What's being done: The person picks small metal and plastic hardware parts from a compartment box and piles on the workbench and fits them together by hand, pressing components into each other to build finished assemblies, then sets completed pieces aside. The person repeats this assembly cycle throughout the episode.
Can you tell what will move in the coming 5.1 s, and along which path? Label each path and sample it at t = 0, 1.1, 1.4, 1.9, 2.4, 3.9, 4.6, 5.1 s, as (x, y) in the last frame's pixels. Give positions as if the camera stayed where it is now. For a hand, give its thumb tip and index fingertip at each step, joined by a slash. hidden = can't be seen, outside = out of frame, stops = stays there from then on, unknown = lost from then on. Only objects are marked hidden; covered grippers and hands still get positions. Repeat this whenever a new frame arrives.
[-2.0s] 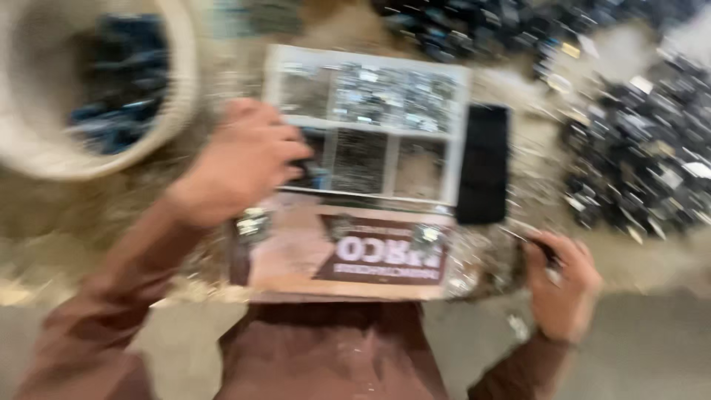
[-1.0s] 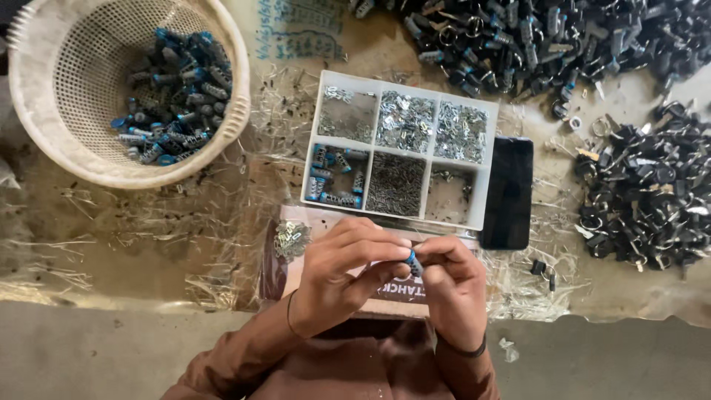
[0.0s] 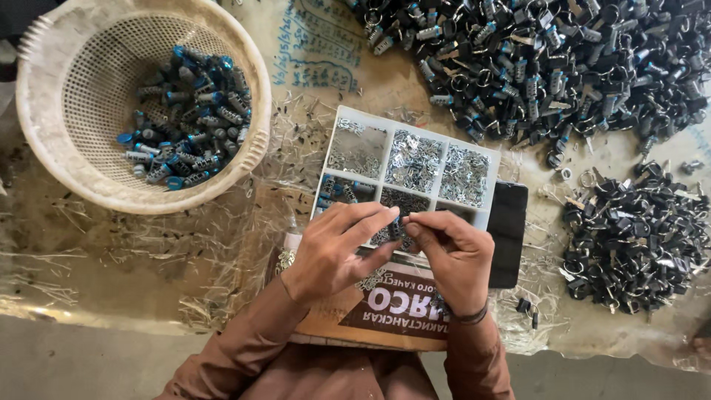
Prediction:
grey lock cylinder with blue cap: (397, 228) (391, 220) (392, 223) (392, 225) (393, 224) (397, 222) (388, 214) (385, 214)
left hand: (393, 244)/(393, 210) (389, 234)/(385, 202) (390, 236)/(388, 205) (387, 239)/(389, 205) (386, 238)/(386, 206) (386, 243)/(388, 209) (385, 229)/(385, 197) (384, 230)/(385, 196)
right hand: (413, 227)/(415, 216) (404, 220)/(405, 219) (401, 221)/(401, 219) (407, 225)/(406, 226) (409, 225)/(408, 227) (412, 225)/(412, 217) (401, 194)/(406, 190) (416, 191)/(422, 183)

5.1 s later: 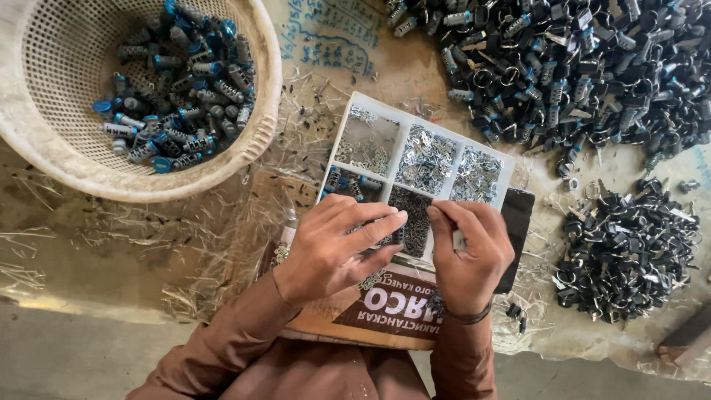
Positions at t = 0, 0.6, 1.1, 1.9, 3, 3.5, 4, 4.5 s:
right hand: (430, 209)/(437, 202) (410, 231)/(409, 226) (402, 231)/(407, 226) (410, 227)/(415, 226) (411, 231)/(410, 224) (411, 234)/(410, 227) (412, 238)/(415, 229) (422, 221)/(428, 213)

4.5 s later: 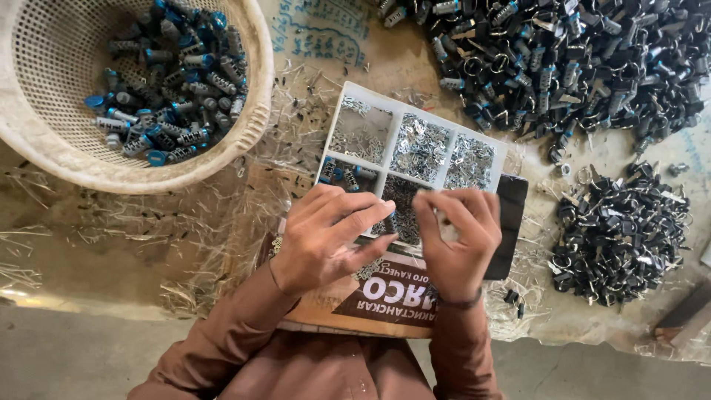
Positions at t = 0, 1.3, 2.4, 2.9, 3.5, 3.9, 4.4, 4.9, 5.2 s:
grey lock cylinder with blue cap: (391, 222) (394, 226) (384, 261) (345, 305) (355, 330) (381, 348) (379, 338) (294, 298) (282, 291)
left hand: (389, 235)/(388, 203) (391, 238)/(388, 209) (390, 275)/(391, 255) (347, 318)/(345, 294) (351, 339)/(354, 317) (373, 356)/(386, 334) (364, 349)/(386, 323) (296, 313)/(289, 282) (283, 304)/(274, 276)
right hand: (416, 206)/(422, 198) (407, 232)/(410, 225) (385, 276)/(393, 255) (374, 324)/(386, 306) (359, 361)/(369, 342) (397, 347)/(408, 346) (385, 333)/(394, 328) (317, 319)/(327, 290) (300, 318)/(324, 270)

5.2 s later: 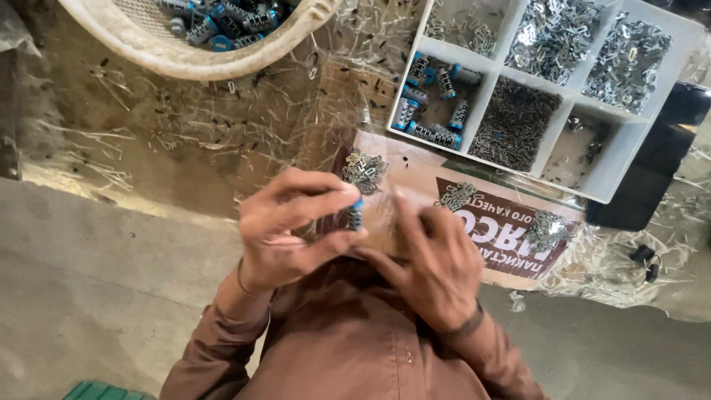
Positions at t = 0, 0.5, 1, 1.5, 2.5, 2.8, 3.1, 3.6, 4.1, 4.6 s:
grey lock cylinder with blue cap: (355, 214) (428, 265) (435, 263) (442, 263) (454, 267) (456, 268) (457, 268) (388, 239) (312, 206) (388, 252)
left hand: (356, 231)/(348, 195) (418, 285)/(430, 244) (425, 281)/(437, 242) (426, 280)/(447, 242) (446, 280)/(470, 250) (449, 278)/(477, 260) (449, 280)/(481, 270) (459, 292)/(484, 282) (326, 220)/(301, 184) (387, 269)/(382, 235)
right hand: (371, 252)/(402, 200) (419, 287)/(425, 284) (467, 260)/(478, 258) (465, 270)/(473, 272) (466, 272)/(477, 255) (463, 274)/(466, 263) (458, 286)/(463, 278) (463, 296)/(468, 288) (372, 240)/(390, 195) (410, 281)/(413, 279)

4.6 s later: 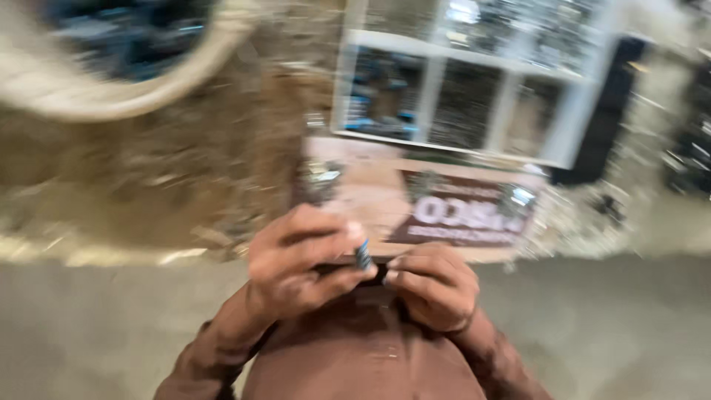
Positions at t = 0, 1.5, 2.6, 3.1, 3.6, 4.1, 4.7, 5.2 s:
grey lock cylinder with blue cap: (362, 253) (408, 265) (402, 263) (431, 277) (437, 271) (434, 271) (456, 278) (464, 301)
left hand: (365, 270)/(353, 238) (396, 280)/(409, 249) (397, 276)/(403, 244) (423, 285)/(438, 259) (426, 287)/(441, 253) (423, 281)/(448, 255) (441, 289)/(465, 260) (446, 314)/(469, 277)
right hand: (393, 274)/(395, 272) (420, 256)/(432, 233) (417, 271)/(425, 251) (449, 269)/(468, 267) (445, 273)/(462, 268) (444, 279)/(451, 258) (447, 264)/(495, 240) (448, 319)/(450, 315)

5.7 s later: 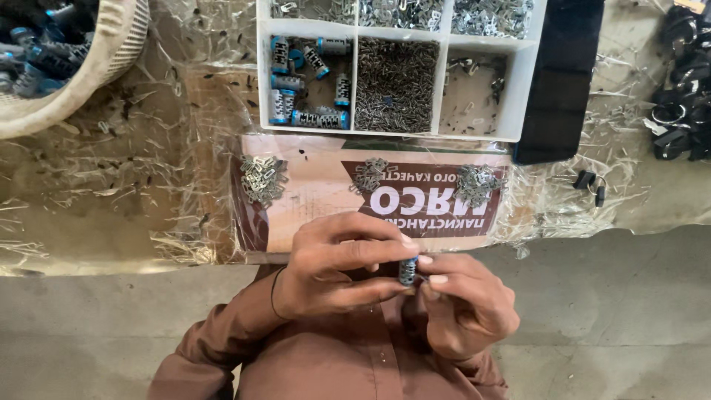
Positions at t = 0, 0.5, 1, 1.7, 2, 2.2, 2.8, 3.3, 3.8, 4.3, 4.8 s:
grey lock cylinder with blue cap: (408, 269) (406, 266) (410, 276) (410, 265) (416, 273) (416, 273) (413, 270) (426, 262) (437, 238) (427, 247) (400, 262)
black-headed keys on a ring: (590, 186) (590, 186) (590, 186) (590, 186) (590, 186) (590, 186) (590, 186) (590, 186) (566, 231) (473, 252) (445, 268)
left hand: (399, 286)/(411, 247) (392, 277)/(407, 245) (397, 282)/(417, 259) (404, 276)/(416, 245) (405, 289)/(419, 253) (404, 290)/(413, 253) (404, 285)/(418, 251) (402, 266)/(428, 245) (422, 247)/(435, 230) (418, 252)/(425, 234) (385, 269)/(399, 251)
right hand: (426, 277)/(442, 273) (415, 268)/(426, 267) (417, 284)/(425, 271) (424, 270)/(436, 261) (440, 291)/(440, 286) (424, 280)/(428, 274) (421, 277)/(431, 267) (444, 274)/(444, 259) (575, 223)/(589, 214) (456, 255)/(466, 237) (434, 272)/(448, 257)

